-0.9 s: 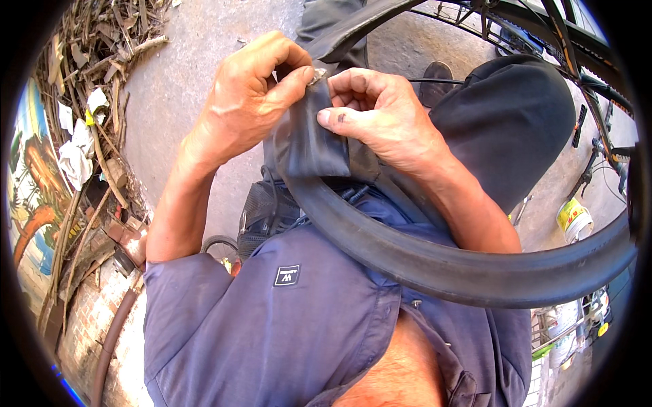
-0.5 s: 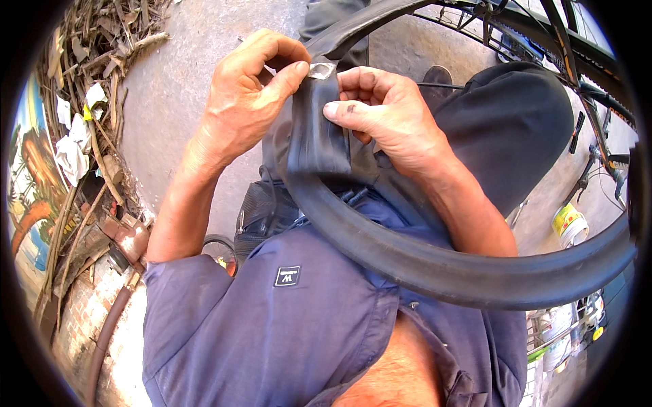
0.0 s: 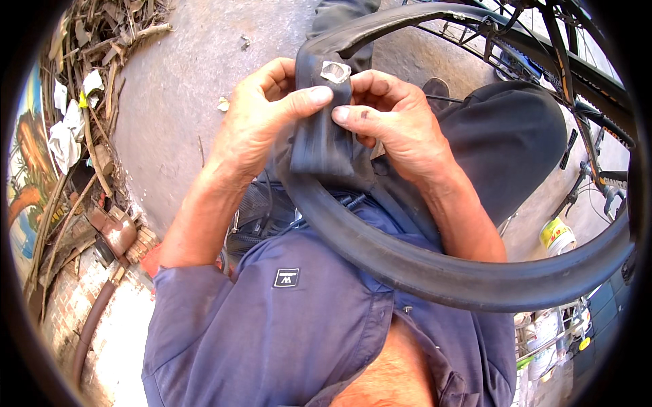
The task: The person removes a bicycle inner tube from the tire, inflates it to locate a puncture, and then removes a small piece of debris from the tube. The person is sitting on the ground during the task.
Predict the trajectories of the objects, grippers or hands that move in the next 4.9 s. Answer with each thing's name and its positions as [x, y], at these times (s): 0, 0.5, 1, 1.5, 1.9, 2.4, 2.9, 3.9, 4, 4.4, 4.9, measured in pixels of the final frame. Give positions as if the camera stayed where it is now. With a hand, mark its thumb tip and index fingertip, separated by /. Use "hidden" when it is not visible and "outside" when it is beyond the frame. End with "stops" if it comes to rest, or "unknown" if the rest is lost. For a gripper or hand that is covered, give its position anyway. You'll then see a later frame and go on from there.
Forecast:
black bicycle inner tube: [392, 258] [393, 258] [391, 257] [391, 258] [400, 258] [437, 269] [422, 256] [333, 210] [331, 209] [349, 215] [343, 227]
small silver foil patch: [335, 71] [341, 81] [341, 84] [387, 46] [401, 40] [418, 32] [490, 5] hidden hidden hidden hidden
left hand: [327, 90]/[321, 71] [333, 96]/[327, 71] [335, 98]/[331, 69] [366, 121]/[356, 80] [362, 100]/[366, 68] [359, 134]/[367, 80] [312, 75]/[313, 52] [226, 71]/[247, 52] [225, 70]/[251, 49] [283, 99]/[304, 84] [276, 83]/[294, 89]
right hand: [341, 114]/[337, 97] [346, 116]/[338, 108] [361, 60]/[348, 84] [393, 26]/[380, 42] [417, 19]/[396, 41] [434, 25]/[415, 38] [499, 7]/[487, 13] [319, 2]/[308, 13] outside/[325, 1] outside outside/[321, 9]

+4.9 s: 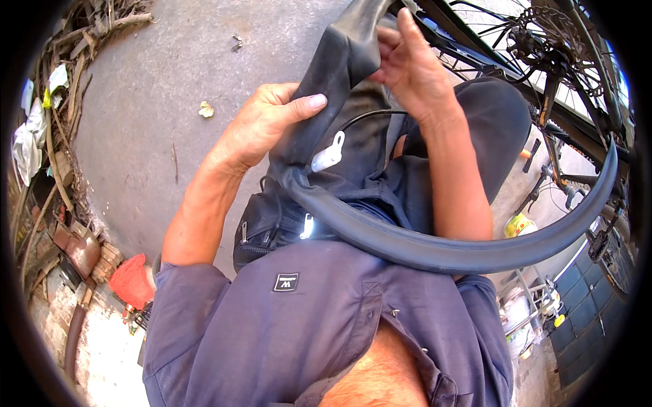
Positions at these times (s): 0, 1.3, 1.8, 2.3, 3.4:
black bicycle inner tube: [387, 242] [388, 236] [388, 236] [390, 233] [413, 239]
left hand: [323, 101]/[330, 106] [344, 84]/[345, 90] [334, 86]/[345, 90] [351, 85]/[349, 72] [322, 53]/[321, 55]
right hand: [400, 18]/[367, 30] [360, 46]/[358, 52] [360, 62]/[353, 68] [360, 56]/[352, 61] [409, 70]/[395, 70]

